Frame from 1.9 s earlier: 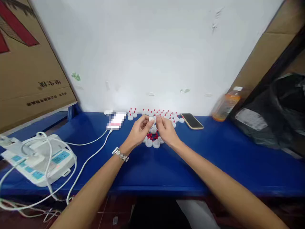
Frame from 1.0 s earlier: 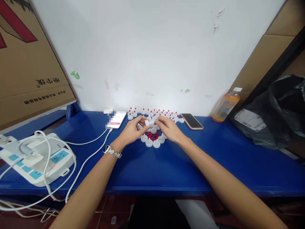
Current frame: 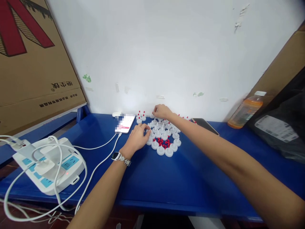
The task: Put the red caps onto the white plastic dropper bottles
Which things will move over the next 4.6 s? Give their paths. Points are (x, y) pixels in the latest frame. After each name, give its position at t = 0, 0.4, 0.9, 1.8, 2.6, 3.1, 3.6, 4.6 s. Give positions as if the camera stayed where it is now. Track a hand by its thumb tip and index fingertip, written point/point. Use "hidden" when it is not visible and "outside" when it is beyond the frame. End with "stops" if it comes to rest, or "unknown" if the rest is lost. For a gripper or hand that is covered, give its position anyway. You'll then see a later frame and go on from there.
white plastic dropper top: hidden hidden (165, 126) (156, 120) (159, 117) hidden hidden hidden
white plastic dropper top: (143, 118) (143, 118) (143, 118) (143, 118) (143, 118) (143, 118) (152, 117) (148, 120)
left hand: (151, 130)/(150, 131) (151, 128)/(150, 127) (167, 131)/(167, 123) (158, 121)/(158, 122) (152, 129)/(149, 125) (148, 133)/(147, 132) (147, 127)/(144, 122) (152, 119)/(151, 122)
right hand: (153, 113)/(155, 113) (153, 111)/(154, 110) (170, 124)/(171, 127) (181, 117)/(182, 131) (156, 111)/(155, 112) (147, 116)/(148, 116) (150, 111)/(151, 114) (174, 122)/(178, 133)

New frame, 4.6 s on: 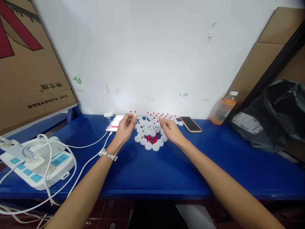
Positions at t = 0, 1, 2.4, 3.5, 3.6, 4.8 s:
white plastic dropper top: hidden (135, 119) (152, 125) (148, 122) (126, 116) hidden
left hand: (139, 117)/(139, 120) (136, 130)/(136, 127) (153, 130)/(155, 122) (142, 115)/(144, 124) (129, 111)/(136, 121) (134, 130)/(135, 131)
right hand: (158, 119)/(162, 129) (136, 117)/(136, 118) (153, 117)/(157, 128) (156, 115)/(160, 125) (163, 113)/(167, 123) (138, 118)/(138, 119)

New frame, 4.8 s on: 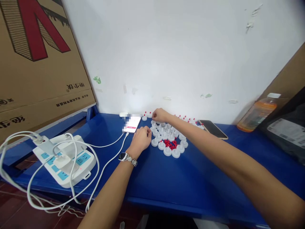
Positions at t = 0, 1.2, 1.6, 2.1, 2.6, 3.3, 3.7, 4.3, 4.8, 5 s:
white plastic dropper top: hidden (174, 126) (174, 126) (162, 125) (164, 120) hidden hidden hidden hidden hidden
white plastic dropper top: hidden (151, 115) (151, 115) (151, 115) (151, 115) (151, 115) (158, 120) (173, 130) (174, 125) (172, 126)
left hand: (151, 133)/(152, 133) (176, 134)/(177, 123) (177, 128)/(175, 127) (166, 128)/(162, 124) (163, 129)/(158, 122) (156, 130)/(152, 130) (154, 130)/(151, 129) (174, 134)/(174, 127) (177, 128)/(176, 127) (174, 124)/(171, 134)
right hand: (154, 120)/(154, 120) (178, 122)/(179, 132) (181, 123)/(180, 135) (173, 134)/(176, 140) (166, 116)/(165, 117) (154, 115)/(155, 115) (150, 112)/(152, 111) (177, 126)/(180, 135) (181, 122)/(182, 134) (178, 124)/(179, 135)

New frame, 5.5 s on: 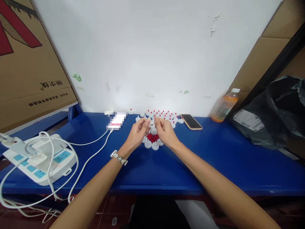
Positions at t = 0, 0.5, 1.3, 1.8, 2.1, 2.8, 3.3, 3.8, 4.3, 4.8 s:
white plastic dropper top: (149, 120) (141, 119) (144, 118) hidden hidden hidden hidden hidden hidden hidden
white plastic dropper top: (131, 113) (131, 113) (131, 113) (131, 113) (134, 114) (148, 120) (140, 115) (148, 124) (147, 114) hidden
left hand: (151, 121)/(150, 127) (144, 119)/(143, 125) (134, 126)/(133, 124) (135, 128)/(134, 126) (135, 128)/(134, 126) (149, 124)/(147, 117) (138, 115)/(141, 116) (150, 127)/(149, 120) (143, 124)/(143, 124) (145, 125)/(144, 126)
right hand: (154, 118)/(158, 129) (153, 127)/(159, 132) (142, 111)/(141, 111) (136, 115)/(137, 115) (130, 110)/(133, 109) (151, 117)/(154, 121) (161, 110)/(163, 123) (150, 121)/(150, 123) (148, 112)/(147, 112) (148, 108)/(149, 109)

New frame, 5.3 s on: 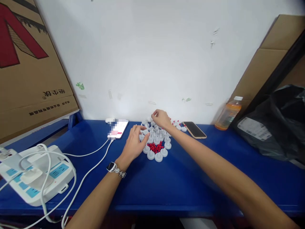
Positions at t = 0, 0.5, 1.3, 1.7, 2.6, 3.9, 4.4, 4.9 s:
white plastic dropper top: (153, 119) (155, 132) (152, 134) (178, 136) (175, 145) stops
white plastic dropper top: hidden hidden hidden hidden (162, 130) (157, 131) (152, 127) hidden
left hand: (149, 134)/(147, 130) (157, 138)/(157, 127) (156, 138)/(154, 133) (170, 134)/(169, 130) (165, 134)/(164, 125) (159, 133)/(156, 128) (152, 131)/(149, 132) (152, 132)/(150, 133)
right hand: (154, 116)/(154, 117) (160, 128)/(163, 136) (166, 130)/(162, 134) (180, 132)/(180, 135) (165, 125)/(168, 129) (160, 127)/(160, 127) (152, 123)/(152, 124) (153, 119)/(153, 120)

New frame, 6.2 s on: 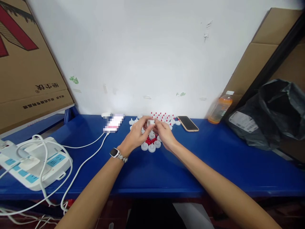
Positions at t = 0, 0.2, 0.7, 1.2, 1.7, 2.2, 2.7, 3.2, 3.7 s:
white plastic dropper top: (151, 122) (134, 114) (146, 121) (146, 118) hidden hidden hidden hidden hidden
white plastic dropper top: hidden hidden hidden hidden hidden (153, 121) (151, 123) (142, 121) (151, 127)
left hand: (154, 125)/(155, 120) (134, 111)/(140, 115) (146, 120)/(147, 120) (142, 122)/(143, 125) (145, 124)/(146, 125) (154, 127)/(151, 114) (153, 125)/(153, 120) (146, 124)/(144, 120) (148, 130)/(145, 125)
right hand: (155, 117)/(156, 128) (158, 117)/(160, 126) (149, 119)/(149, 120) (147, 115)/(146, 115) (151, 115)/(153, 115) (156, 117)/(159, 127) (156, 117)/(159, 127) (151, 133)/(151, 132) (151, 125)/(151, 125)

